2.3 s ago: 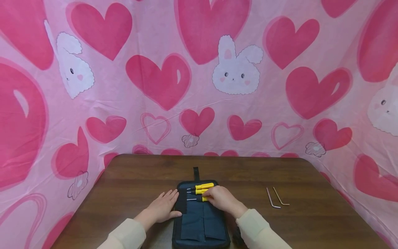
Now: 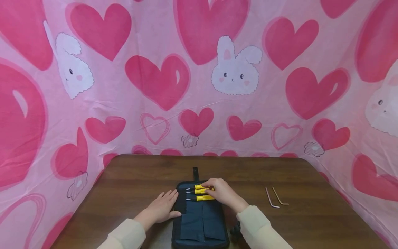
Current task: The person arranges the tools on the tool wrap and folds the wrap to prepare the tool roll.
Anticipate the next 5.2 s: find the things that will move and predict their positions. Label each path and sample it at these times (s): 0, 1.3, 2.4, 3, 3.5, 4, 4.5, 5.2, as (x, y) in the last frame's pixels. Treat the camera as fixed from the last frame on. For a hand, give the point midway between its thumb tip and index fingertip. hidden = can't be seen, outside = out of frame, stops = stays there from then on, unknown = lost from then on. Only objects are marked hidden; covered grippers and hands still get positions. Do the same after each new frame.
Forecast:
silver hex key: (269, 199) (269, 199) (269, 199) (269, 199) (269, 199) (269, 199) (267, 196) (260, 186)
right hand: (203, 192) (234, 175) (261, 179) (268, 188) (270, 194) (271, 202) (271, 201) (264, 191)

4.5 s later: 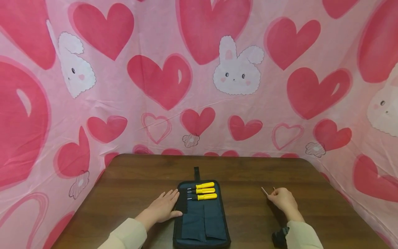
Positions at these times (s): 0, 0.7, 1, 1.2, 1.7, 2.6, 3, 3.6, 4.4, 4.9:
silver hex key: (268, 196) (261, 186) (258, 184) (256, 184) (250, 185) (239, 185) (235, 186) (225, 190) (211, 195) (205, 201)
right hand: (273, 201) (266, 191) (261, 189) (259, 189) (253, 189) (240, 188) (235, 189) (226, 193) (211, 199) (204, 204)

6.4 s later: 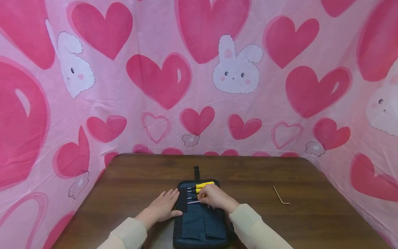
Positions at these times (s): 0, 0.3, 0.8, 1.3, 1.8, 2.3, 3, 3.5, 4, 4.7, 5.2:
right hand: (198, 204) (198, 204) (196, 205) (193, 206) (191, 205) (189, 205) (191, 206) (192, 206) (208, 196) (230, 185) (248, 182)

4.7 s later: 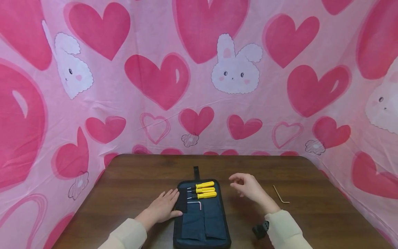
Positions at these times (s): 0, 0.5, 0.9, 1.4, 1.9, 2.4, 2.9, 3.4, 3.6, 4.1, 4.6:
gold hex key: (280, 196) (280, 196) (280, 196) (280, 196) (280, 196) (279, 196) (278, 196) (279, 193) (280, 190) (277, 182) (269, 177)
right hand: (230, 185) (248, 182) (262, 183) (274, 188) (280, 193) (280, 195) (281, 200) (283, 198) (284, 195) (280, 186) (271, 180)

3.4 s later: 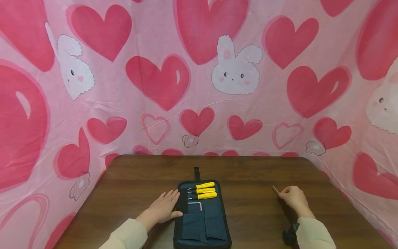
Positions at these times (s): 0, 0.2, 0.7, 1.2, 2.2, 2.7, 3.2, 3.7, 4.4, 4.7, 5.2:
gold hex key: (279, 194) (280, 191) (277, 182) (269, 178) (253, 174) (243, 177) (232, 178) (220, 183) (205, 194) (200, 202) (199, 211)
right hand: (283, 198) (284, 195) (280, 186) (272, 180) (254, 176) (244, 180) (232, 181) (220, 185) (205, 198) (200, 205) (198, 215)

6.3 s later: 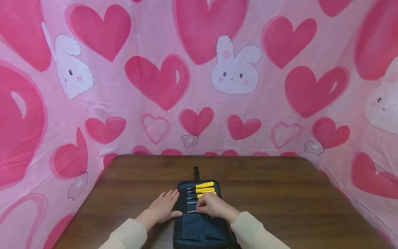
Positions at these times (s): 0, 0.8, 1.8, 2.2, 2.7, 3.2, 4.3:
black fabric tool wrap: (201, 215) (201, 215) (201, 215) (201, 215) (201, 215) (200, 207) (200, 204)
right hand: (196, 215) (193, 216) (204, 204) (216, 218) (221, 239) (223, 215) (215, 206)

